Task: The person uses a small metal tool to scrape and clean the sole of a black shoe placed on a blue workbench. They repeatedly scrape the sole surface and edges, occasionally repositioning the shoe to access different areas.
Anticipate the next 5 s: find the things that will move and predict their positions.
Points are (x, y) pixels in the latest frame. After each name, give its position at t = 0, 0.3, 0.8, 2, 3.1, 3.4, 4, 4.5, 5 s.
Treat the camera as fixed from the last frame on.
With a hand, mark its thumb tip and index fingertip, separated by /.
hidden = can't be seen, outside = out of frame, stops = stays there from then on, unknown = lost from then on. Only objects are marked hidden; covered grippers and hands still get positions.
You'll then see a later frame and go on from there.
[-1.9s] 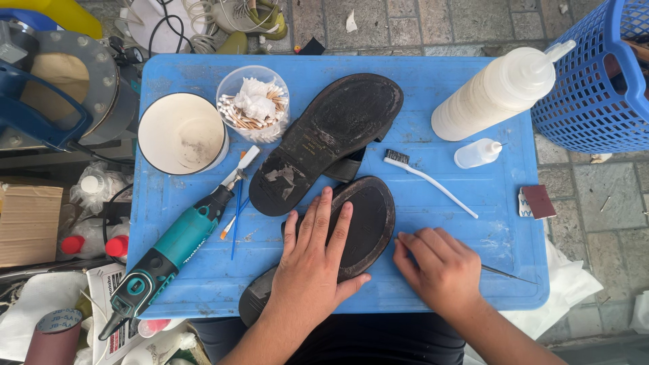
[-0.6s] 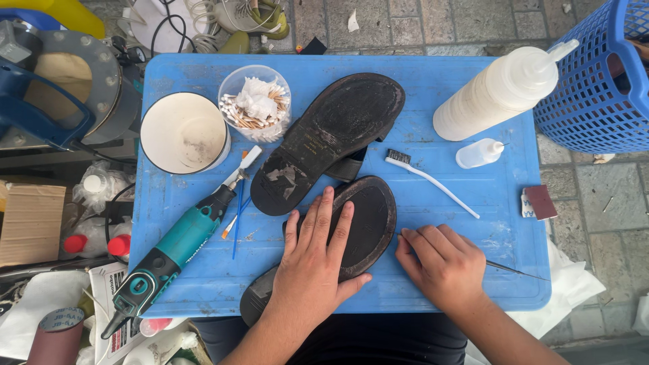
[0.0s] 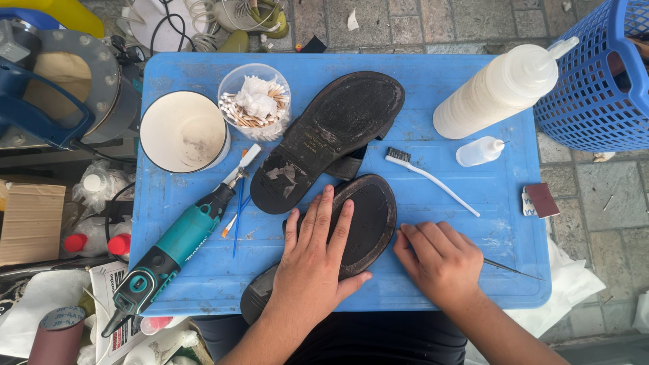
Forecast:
black sandal: (323, 247) (325, 246) (324, 247) (324, 248) (356, 243) (355, 241) (360, 251) stops
thin metal scraping tool: (487, 261) (486, 261) (486, 260) (486, 260) (514, 250) (515, 250) (513, 237) (507, 248) (506, 253)
left hand: (373, 280)/(348, 204) (373, 280)/(347, 204) (373, 280)/(348, 203) (374, 280)/(348, 204) (396, 273)/(365, 193) (399, 259)/(394, 194) (375, 243)/(382, 199) stops
right hand: (401, 233)/(406, 229) (401, 231)/(405, 229) (400, 235)/(405, 231) (401, 233)/(405, 230) (428, 227)/(429, 216) (426, 219)/(429, 213) (424, 212)/(429, 206) (422, 219)/(428, 216) (418, 229)/(425, 224)

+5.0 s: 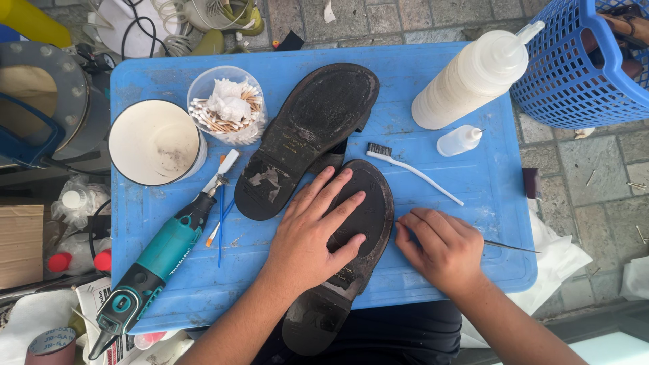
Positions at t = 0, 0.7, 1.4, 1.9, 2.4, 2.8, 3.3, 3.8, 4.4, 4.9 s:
thin metal scraping tool: (486, 241) (485, 241) (486, 241) (483, 237) (485, 240) (484, 237) (485, 238) (482, 239) (498, 238) (498, 250)
left hand: (363, 240)/(362, 199) (362, 239)/(363, 198) (362, 238)/(364, 199) (363, 237)/(364, 200) (361, 238)/(364, 201) (363, 238)/(365, 201) (363, 240)/(364, 201) (363, 240)/(366, 202) (366, 242)/(379, 201) (369, 280)/(356, 275)
right hand: (399, 224)/(406, 218) (401, 221)/(406, 217) (400, 223)/(405, 219) (396, 230)/(403, 227) (399, 228)/(405, 224) (398, 232)/(406, 228) (398, 233)/(404, 229) (396, 239)/(403, 235) (423, 228)/(423, 218) (417, 236)/(418, 224)

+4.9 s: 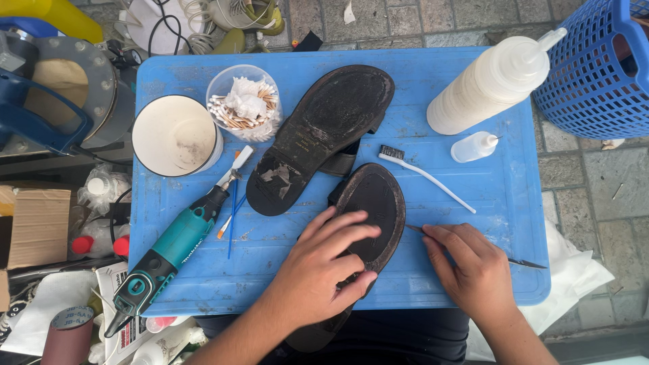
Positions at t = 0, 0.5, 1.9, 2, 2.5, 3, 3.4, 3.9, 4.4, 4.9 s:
black sandal: (350, 253) (326, 262) (322, 252) stops
thin metal scraping tool: (510, 261) (503, 247) (490, 220) (492, 218) (491, 217) (488, 211) (489, 210) (492, 214) (493, 226) (494, 231)
left hand: (375, 282)/(361, 276) (332, 313)/(334, 225) (384, 279)/(347, 197) stops
right hand: (427, 241)/(428, 229) (415, 235)/(420, 226) (419, 216)/(416, 212) (423, 209)/(418, 207) (421, 215)/(418, 213) (421, 210)/(417, 209) (421, 209)/(416, 206) (421, 214)/(418, 210) stops

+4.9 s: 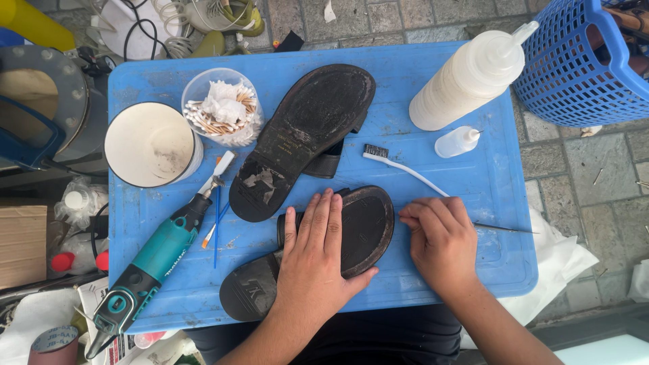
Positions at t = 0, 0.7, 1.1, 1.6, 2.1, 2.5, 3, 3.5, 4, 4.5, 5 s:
thin metal scraping tool: (478, 225) (478, 231) (478, 230) (478, 231) (478, 233) (478, 229) (479, 230) (480, 229) (481, 235) (483, 237) (484, 241)
right hand: (409, 212)/(405, 212) (407, 215)/(403, 212) (406, 219)/(402, 215) (408, 218)/(401, 213) (403, 220)/(402, 219) (407, 219)/(403, 217) (405, 219)/(402, 216) (408, 216)/(404, 213) (407, 225)/(405, 222) (409, 219)/(406, 216) (410, 229)/(406, 226)

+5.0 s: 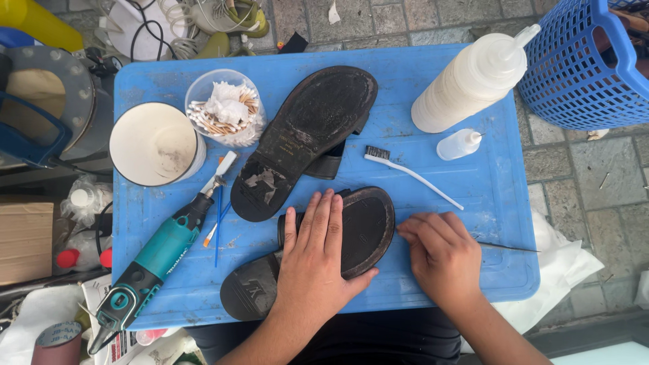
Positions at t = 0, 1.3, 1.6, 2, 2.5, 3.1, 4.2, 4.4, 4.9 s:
black sandal: (311, 253) (310, 260) (332, 262) (338, 191) (334, 188) stops
thin metal scraping tool: (482, 243) (491, 240) (505, 244) (507, 242) (472, 214) (457, 190) (454, 186) (457, 192) (458, 191)
left hand: (373, 276)/(333, 198) (337, 292)/(318, 211) (361, 277)/(388, 251) (343, 208)/(386, 197) (361, 237)/(357, 181) (358, 250)/(360, 189) stops
right hand: (408, 230)/(404, 228) (419, 215)/(429, 211) (435, 208)/(447, 209) (431, 214)/(437, 211) (389, 216)/(388, 208) (384, 204)/(376, 202) (389, 205)/(376, 203) (393, 211)/(379, 211) (394, 208)/(380, 206)

